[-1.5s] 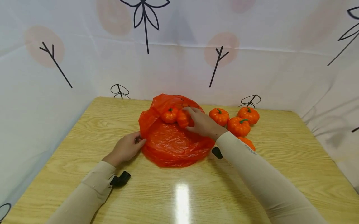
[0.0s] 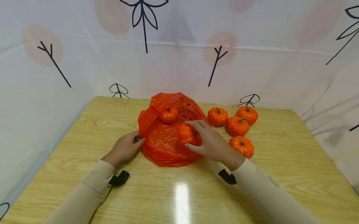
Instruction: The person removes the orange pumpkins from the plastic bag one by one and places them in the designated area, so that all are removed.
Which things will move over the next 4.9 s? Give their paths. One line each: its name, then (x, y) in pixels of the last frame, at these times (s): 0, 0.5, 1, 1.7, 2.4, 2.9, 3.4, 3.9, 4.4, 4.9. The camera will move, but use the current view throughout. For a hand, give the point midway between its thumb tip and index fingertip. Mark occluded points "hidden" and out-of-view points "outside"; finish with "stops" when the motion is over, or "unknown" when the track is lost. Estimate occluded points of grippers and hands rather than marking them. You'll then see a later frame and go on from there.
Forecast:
orange pumpkin with long green stem: (188, 133) (190, 135) (191, 137) (192, 137) (189, 146) (192, 151) (203, 147) (220, 133) (239, 122) (254, 119)
right hand: (190, 134) (193, 135) (194, 137) (195, 137) (193, 148) (197, 153) (208, 149) (225, 134) (244, 120) (260, 115)

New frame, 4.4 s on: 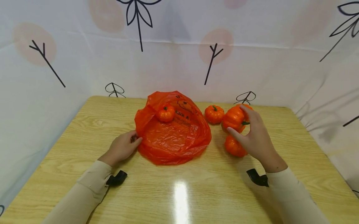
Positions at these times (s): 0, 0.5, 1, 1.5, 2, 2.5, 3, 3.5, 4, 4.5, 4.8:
orange pumpkin with long green stem: (235, 119) (250, 116) (261, 120) (267, 126) (263, 126) (258, 127) (257, 126) (256, 128) stops
right hand: (240, 118) (255, 112) (267, 115) (275, 120) (269, 120) (263, 120) (262, 120) (259, 123) (259, 127) (262, 114) (244, 111)

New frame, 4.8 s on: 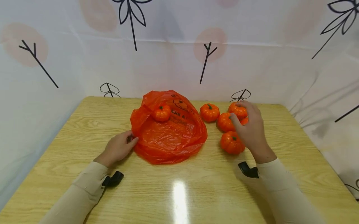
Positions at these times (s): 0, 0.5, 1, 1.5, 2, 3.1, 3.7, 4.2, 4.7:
orange pumpkin with short green stem: (162, 113) (162, 113) (162, 113) (162, 113) (162, 113) (161, 111) (160, 112) (162, 113) (170, 122)
right hand: (239, 109) (207, 115) (185, 119) (172, 116) (172, 112) (168, 109) (168, 110) (170, 113) (180, 123)

